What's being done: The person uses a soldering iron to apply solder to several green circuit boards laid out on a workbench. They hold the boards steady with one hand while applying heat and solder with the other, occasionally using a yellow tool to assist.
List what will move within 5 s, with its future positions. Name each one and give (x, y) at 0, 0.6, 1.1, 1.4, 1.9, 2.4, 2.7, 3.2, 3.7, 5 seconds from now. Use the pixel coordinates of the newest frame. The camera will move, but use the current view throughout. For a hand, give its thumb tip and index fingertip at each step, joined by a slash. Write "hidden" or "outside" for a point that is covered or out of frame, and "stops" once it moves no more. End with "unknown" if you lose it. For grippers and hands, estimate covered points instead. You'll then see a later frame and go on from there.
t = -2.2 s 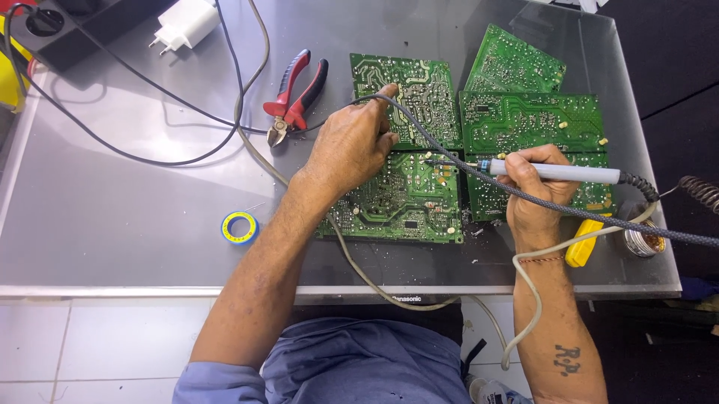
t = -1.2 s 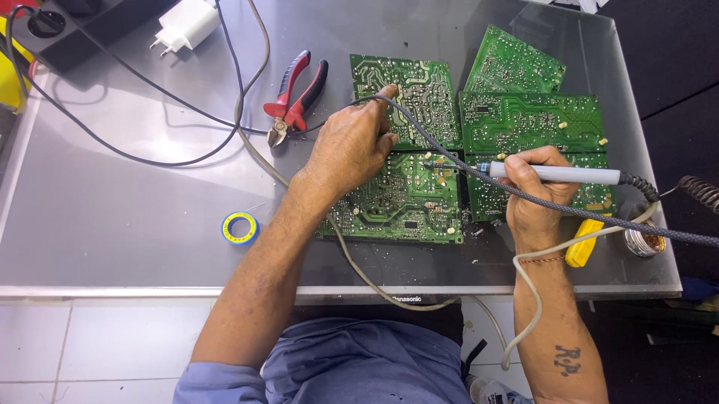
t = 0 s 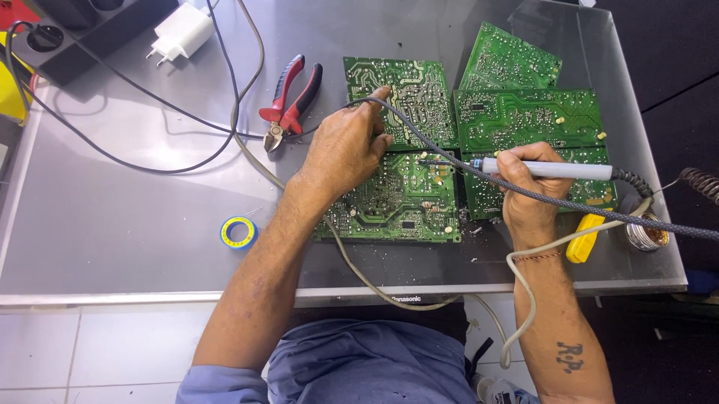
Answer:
grey-blue soldering iron: (532, 168) (609, 219) (629, 297) (613, 306) (610, 320) (595, 307) (575, 290) (554, 278) (565, 293) (601, 274)
left hand: (385, 140)/(384, 91) (389, 140)/(388, 86) (392, 141)/(389, 141) (397, 145)/(396, 122) (395, 142)/(394, 94) (396, 141)/(392, 132) (395, 141)/(395, 100) (393, 141)/(390, 135) (390, 142)/(388, 139) (395, 143)/(384, 141)
right hand: (502, 149)/(506, 154) (580, 194)/(590, 203) (608, 274)/(608, 277) (589, 284)/(594, 284) (583, 299)/(584, 298) (568, 283)/(572, 285) (551, 266)/(554, 271) (528, 253)/(535, 255) (541, 267)/(546, 270) (591, 259)/(589, 267)

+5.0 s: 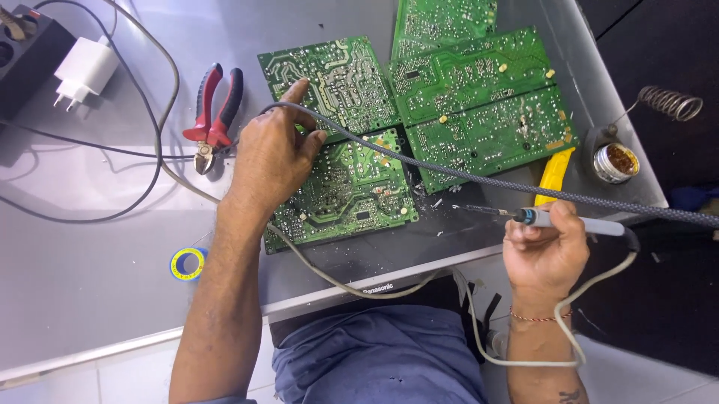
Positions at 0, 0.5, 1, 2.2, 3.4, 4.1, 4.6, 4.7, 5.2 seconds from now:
grey-blue soldering iron: (564, 222) (564, 219) (523, 243) (494, 268) (491, 240) (489, 237) (491, 235) (491, 235) (523, 251)
left hand: (324, 137)/(314, 137) (323, 138)/(313, 140) (327, 136)/(318, 135) (321, 136)/(312, 141) (324, 135)/(319, 125) (324, 132)/(318, 112) (328, 134)/(322, 114) (328, 133)/(321, 118) (320, 135)/(308, 87)
right hand: (552, 209)/(551, 218) (543, 211)/(547, 214) (495, 220)/(502, 223) (466, 236)/(474, 241) (460, 213)/(468, 212) (461, 208)/(467, 212) (462, 207)/(467, 210) (460, 207)/(467, 210) (488, 218)/(496, 223)

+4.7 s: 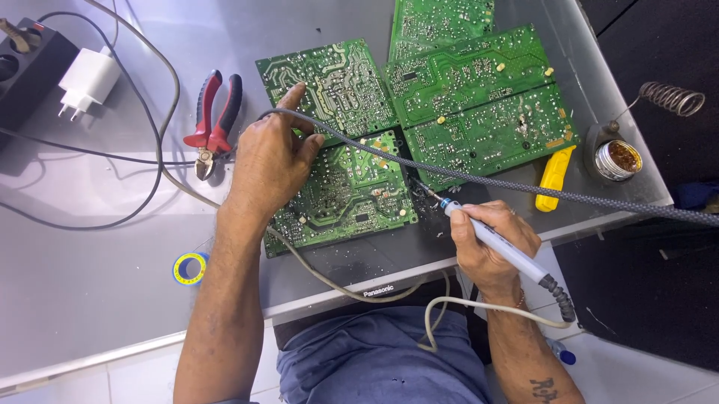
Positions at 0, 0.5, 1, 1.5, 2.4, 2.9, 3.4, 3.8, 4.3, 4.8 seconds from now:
grey-blue soldering iron: (490, 237) (522, 252) (497, 236) (518, 251) (505, 243) (511, 247) (547, 227) (503, 155) (466, 149) (457, 157)
left hand: (325, 137)/(318, 122) (318, 139)/(305, 92) (322, 137)/(317, 122) (320, 140)/(305, 94) (322, 137)/(314, 107) (318, 138)/(309, 103) (319, 140)/(312, 140) (318, 139)/(299, 89) (320, 139)/(297, 83) (317, 142)/(297, 91)
right hand: (458, 209)/(465, 212) (487, 219)/(495, 224) (468, 208)/(474, 212) (485, 220)/(492, 225) (474, 217)/(481, 222) (484, 219)/(489, 227) (520, 207)/(527, 210) (473, 139)/(478, 146) (435, 136)/(443, 138) (427, 139)/(433, 140)

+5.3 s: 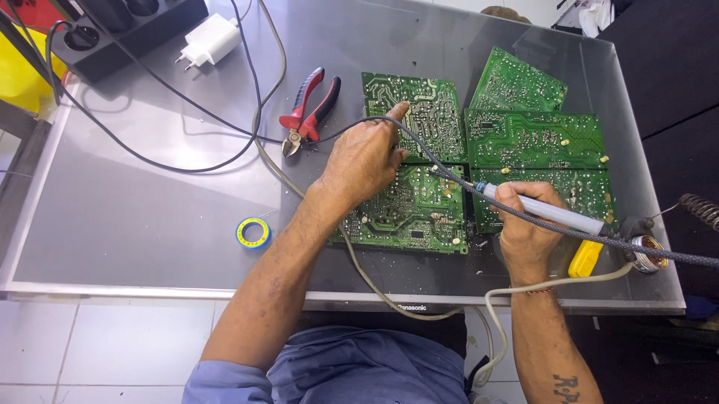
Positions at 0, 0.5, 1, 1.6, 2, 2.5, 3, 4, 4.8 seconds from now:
grey-blue soldering iron: (528, 205) (525, 205) (525, 207) (525, 213) (523, 217) (522, 222) (521, 223) (508, 229) (508, 233)
right hand: (504, 181)/(508, 185) (500, 182)/(506, 185) (497, 185)/(504, 186) (496, 192)/(508, 195) (494, 194)/(506, 197) (496, 197)/(507, 201) (493, 198)/(503, 201) (478, 203)/(487, 206) (479, 207)/(488, 209)

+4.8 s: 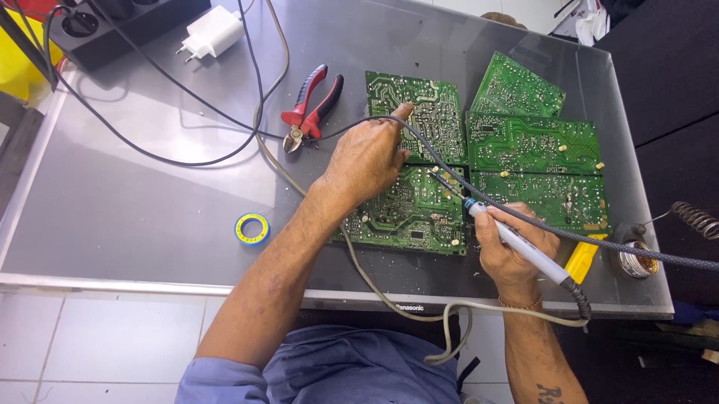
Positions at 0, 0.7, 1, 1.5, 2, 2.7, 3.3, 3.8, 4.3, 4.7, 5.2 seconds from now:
grey-blue soldering iron: (509, 236) (528, 233) (530, 231) (559, 182) (550, 188) (540, 184) stops
left hand: (403, 153)/(404, 104) (404, 153)/(405, 104) (404, 154)/(405, 105) (405, 152)/(403, 128) (407, 154)/(407, 111) (406, 155)/(406, 117) (406, 155)/(404, 127) (405, 153)/(406, 123) (406, 153)/(403, 129) (405, 154)/(407, 110) (406, 154)/(403, 131)
right hand: (480, 209)/(489, 212) (507, 208)/(512, 213) (508, 208)/(516, 213) (531, 165)/(536, 177) (524, 171)/(528, 179) (515, 168)/(518, 176) (512, 168)/(513, 176) (512, 170)/(515, 176) stops

